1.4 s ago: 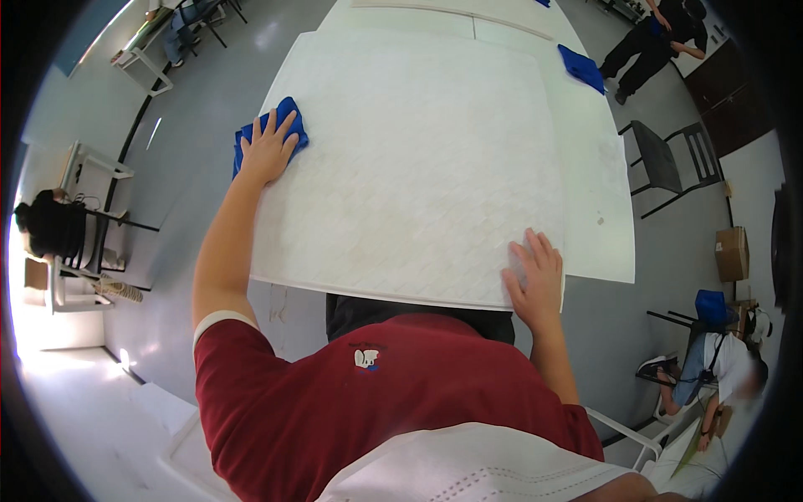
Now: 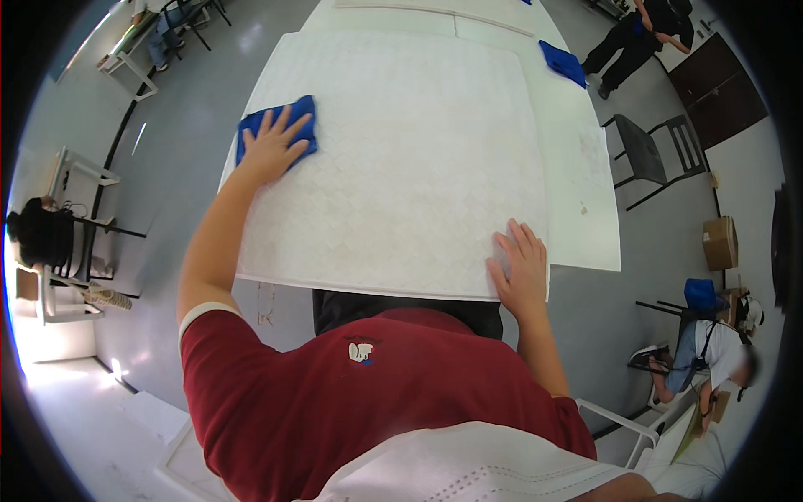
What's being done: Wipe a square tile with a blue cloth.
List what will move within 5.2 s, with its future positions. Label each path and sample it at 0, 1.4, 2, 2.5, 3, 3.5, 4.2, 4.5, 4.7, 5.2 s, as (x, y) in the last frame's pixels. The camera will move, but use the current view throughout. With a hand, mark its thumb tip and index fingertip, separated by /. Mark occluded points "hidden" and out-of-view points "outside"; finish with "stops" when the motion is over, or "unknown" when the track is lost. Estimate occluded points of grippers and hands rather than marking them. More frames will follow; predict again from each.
blue cloth: (279, 132) hidden (451, 171) (465, 180) (473, 185) (516, 174) (532, 187) (514, 194) (501, 203) (506, 204)
right hand: (492, 259)/(500, 234) (488, 262)/(495, 238) (491, 255)/(502, 227) (451, 192)/(466, 152) (441, 196)/(448, 158) (503, 172)/(511, 150) (509, 179)/(521, 157) (498, 199)/(503, 171) (470, 220)/(484, 170) (480, 208)/(484, 176)

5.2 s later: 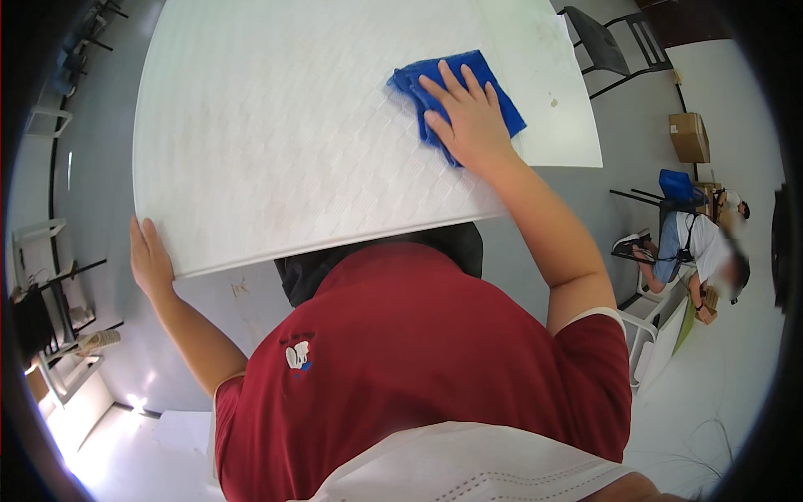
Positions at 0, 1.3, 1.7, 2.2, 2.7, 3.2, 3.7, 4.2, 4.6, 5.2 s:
blue cloth: (458, 105) (576, 119) (481, 153) (366, 141) (326, 165) (261, 176) (169, 238) (163, 253) (162, 245) (175, 141)
left hand: (145, 220)/(134, 218) (144, 215)/(132, 212) (147, 218)/(134, 216) (155, 217)/(141, 216) (299, 168)/(292, 113) (307, 186)/(293, 137) (173, 220)/(152, 199) (146, 235)/(142, 236) (147, 234)/(139, 227) (196, 125)/(193, 98)
right hand: (428, 115)/(426, 78) (575, 124)/(563, 108) (471, 174)/(470, 129) (365, 182)/(338, 143) (328, 168)/(341, 94) (512, 139)/(518, 107) (507, 155)/(513, 129) (501, 161)/(508, 137) stops

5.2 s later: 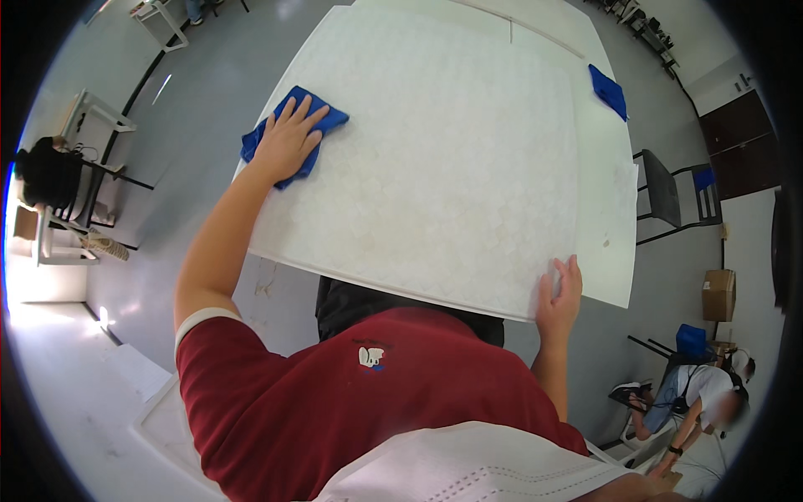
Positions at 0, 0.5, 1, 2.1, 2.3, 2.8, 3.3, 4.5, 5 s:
blue cloth: (292, 134) (309, 80) (307, 70) (371, 84) (409, 99) (419, 105) (415, 100) (513, 157) (399, 103)
left hand: (318, 133)/(324, 108) (334, 74)/(333, 57) (333, 55)/(327, 42) (408, 81)/(409, 62) (447, 102)/(451, 81) (455, 114)/(461, 90) (451, 107)/(457, 88) (544, 179)/(554, 161) (432, 106)/(436, 83)
right hand: (546, 278)/(557, 261) (549, 281)/(558, 266) (549, 282)/(558, 267) (542, 277)/(552, 264) (540, 278)/(551, 264) (540, 284)/(551, 269) (536, 276)/(548, 261) (535, 278)/(545, 264) (561, 284)/(569, 273)

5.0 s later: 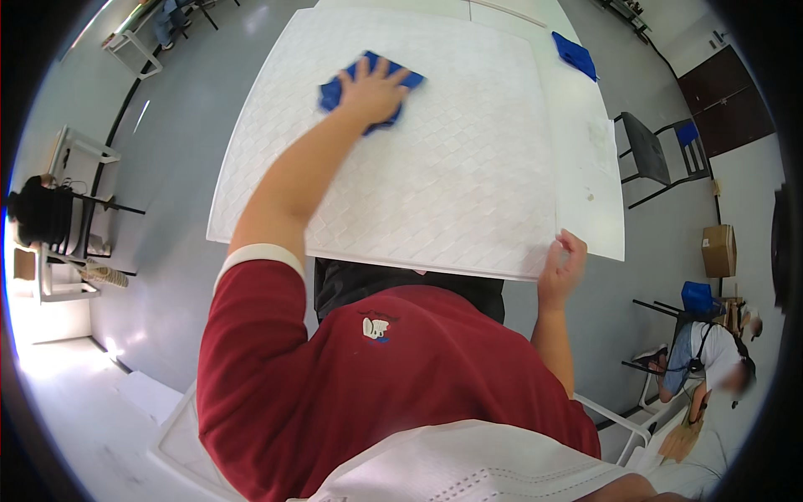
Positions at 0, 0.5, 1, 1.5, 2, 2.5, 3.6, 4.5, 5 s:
blue cloth: (370, 92) (259, 111) (244, 131) (196, 186) (229, 201) (281, 239) (370, 275) (211, 237) (207, 229)
white square tile: (401, 131) (408, 130) (392, 137) (356, 141) (357, 131) (377, 125) (402, 128) (396, 125) (404, 130)
left hand: (402, 90)/(404, 68) (259, 86)/(250, 78) (248, 107)/(240, 99) (198, 159)/(196, 163) (227, 175)/(236, 173) (277, 213)/(289, 201) (365, 250)/(367, 237) (186, 226)/(199, 217) (197, 208)/(203, 201)
right hand: (553, 244)/(559, 231) (490, 283)/(477, 292) (505, 266)/(484, 276) (510, 205)/(487, 217) (537, 102)/(531, 113) (544, 74)/(544, 76) (491, 184)/(485, 142) (480, 274)/(469, 260) (491, 276)/(478, 264)

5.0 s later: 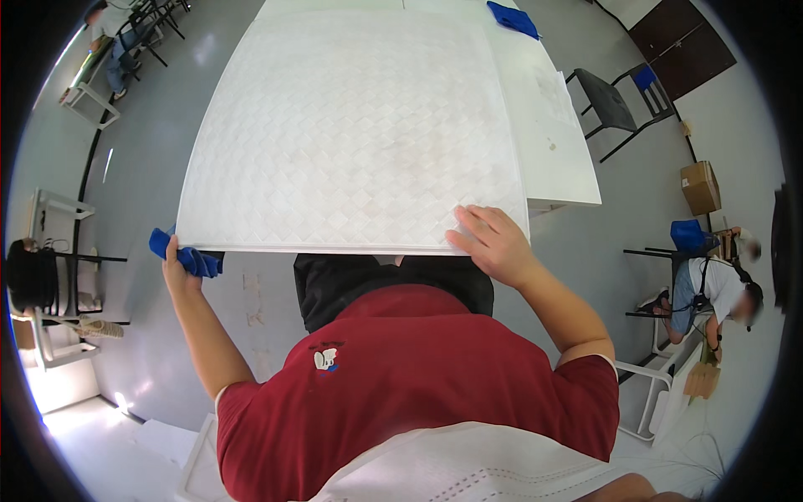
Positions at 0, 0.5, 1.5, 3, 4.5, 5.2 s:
blue cloth: (187, 255) (205, 282) (318, 238) hidden (214, 230) (227, 161)
white square tile: (359, 120) (345, 141) (371, 124) stops
left hand: (174, 235)/(179, 228) (187, 260)/(188, 255) (366, 262)/(365, 203) unknown
right hand: (469, 243)/(453, 234) (497, 240)/(478, 235) (495, 246)/(482, 210) stops

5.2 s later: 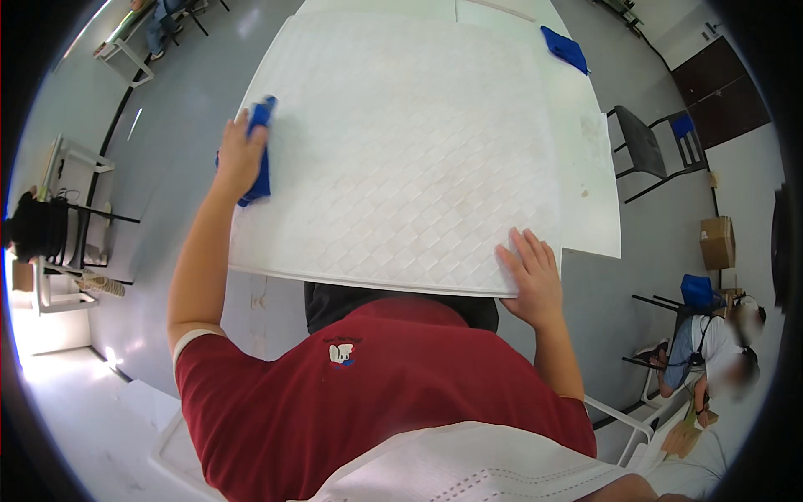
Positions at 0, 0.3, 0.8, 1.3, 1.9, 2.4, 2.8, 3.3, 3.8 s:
blue cloth: (252, 153) (266, 156) (258, 154) (372, 142) (373, 143) (282, 133) (287, 133) hidden hidden
left hand: (259, 128)/(246, 118) (296, 159)/(293, 122) (287, 133)/(275, 113) (409, 158)/(414, 123) (408, 157)/(415, 122) (311, 140)/(308, 108) (315, 139)/(312, 107) unknown

